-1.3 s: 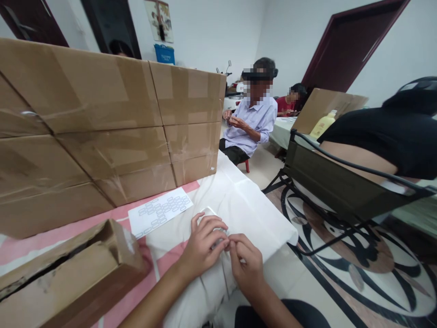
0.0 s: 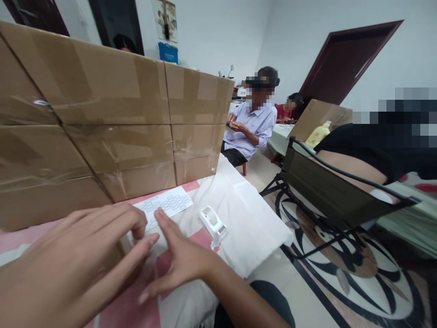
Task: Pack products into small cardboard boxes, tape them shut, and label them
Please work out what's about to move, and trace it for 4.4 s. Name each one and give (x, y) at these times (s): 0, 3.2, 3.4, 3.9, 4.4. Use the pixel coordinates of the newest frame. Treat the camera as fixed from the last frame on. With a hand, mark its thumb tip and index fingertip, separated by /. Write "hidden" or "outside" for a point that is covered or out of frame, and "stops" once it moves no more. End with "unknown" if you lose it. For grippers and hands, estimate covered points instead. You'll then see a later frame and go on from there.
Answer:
long taped cardboard box: (126, 264) (111, 272) (109, 276) (100, 274) (96, 274)
right hand: (139, 312)/(150, 215) (149, 268)/(148, 276) (150, 267)/(145, 275) (133, 272)/(129, 285) (134, 276)/(135, 300)

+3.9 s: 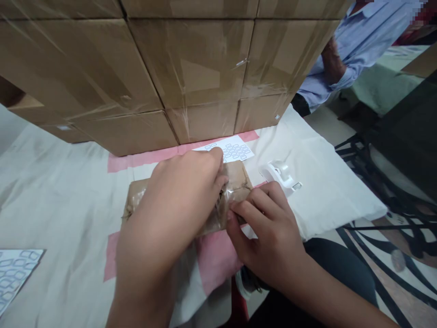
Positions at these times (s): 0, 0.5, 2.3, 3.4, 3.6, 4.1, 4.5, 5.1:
long taped cardboard box: (191, 200) (187, 200) (119, 207) (117, 210) stops
clear tape strip: (224, 193) (226, 190) hidden (158, 180) stops
white sheet with sparse blue labels: (227, 150) (227, 150) (229, 147) (272, 176) (264, 200) (257, 191) (255, 205) (255, 194)
left hand: (217, 174)/(214, 180) (220, 173)/(220, 175) (226, 165)/(224, 133) (259, 180)/(268, 167) (258, 186)/(266, 183) (242, 181)/(250, 180) (235, 177)/(248, 171) (232, 179)/(250, 169)
right hand: (234, 210)/(232, 219) (235, 214)/(242, 234) (248, 146)/(247, 133) (302, 171)/(310, 192) (295, 191)/(305, 210) (291, 187)/(287, 202) (298, 168)/(299, 196) (292, 169)/(293, 193)

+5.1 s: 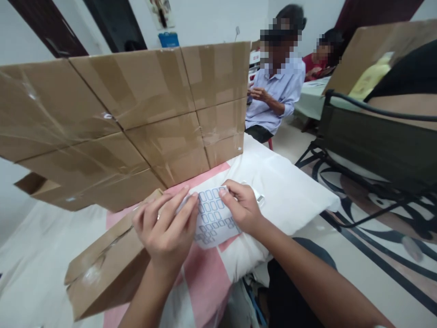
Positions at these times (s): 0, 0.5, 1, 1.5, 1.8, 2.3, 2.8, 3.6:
long taped cardboard box: (113, 260) (113, 260) (113, 260) (113, 260) (113, 260) (150, 239) (154, 241) (155, 239)
small blue-bordered label: hidden hidden (197, 204) (170, 194) (190, 207) (200, 206) (192, 222) (191, 224)
left hand: (194, 205)/(199, 196) (211, 213)/(214, 212) (197, 205)/(198, 207) (172, 196)/(179, 195) (190, 205)/(198, 206) (170, 202)/(168, 195) (180, 205)/(180, 204) (182, 205)/(180, 207)
right hand: (220, 190)/(230, 204) (231, 179)/(240, 192) (217, 181)/(218, 176) (205, 198)/(204, 203) (196, 208)/(194, 207) (197, 207)/(204, 213) (192, 220)/(199, 226) (199, 247)/(205, 248)

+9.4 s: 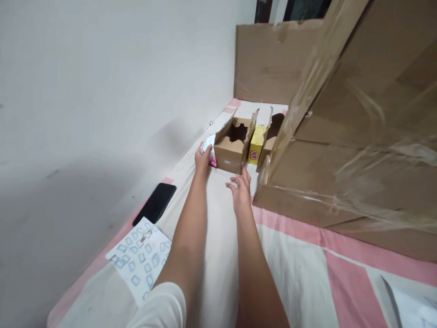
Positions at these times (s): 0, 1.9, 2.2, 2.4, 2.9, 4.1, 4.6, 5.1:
white sheet with many blue labels: (140, 258) (140, 258) (140, 258) (140, 258) hidden (135, 289) stops
cardboard box with ragged flaps: (234, 145) outside outside outside outside outside outside outside
pink and white wet wipes pack: hidden outside (254, 327) (256, 318) (256, 318) hidden hidden hidden
right hand: (237, 175)/(243, 164) outside outside unknown

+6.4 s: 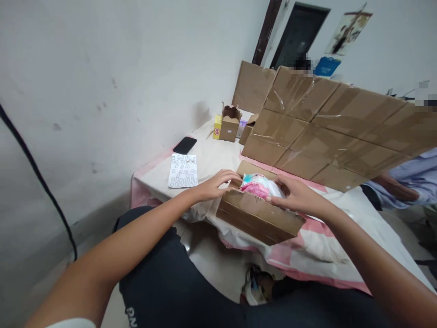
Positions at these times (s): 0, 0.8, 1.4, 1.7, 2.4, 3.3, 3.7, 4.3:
cardboard box with ragged flaps: (259, 208) (261, 206) (253, 214) (251, 222) (240, 231) (240, 231) (240, 237) (241, 237)
pink and white wet wipes pack: (261, 188) (253, 202) (262, 204) (271, 202) (263, 209) stops
left hand: (238, 192)/(244, 184) (238, 207)/(244, 180) (238, 207)/(246, 185) (257, 202)/(262, 194) (256, 210)/(260, 201) (259, 210)/(263, 199) (258, 212)/(261, 203) (261, 209)/(253, 208)
right hand: (266, 196)/(270, 189) (254, 211)/(254, 197) (270, 229)/(258, 218) (299, 236)/(283, 225) (293, 242)/(281, 237) (292, 243)/(276, 238) (282, 241)/(273, 243) (282, 242)/(274, 244)

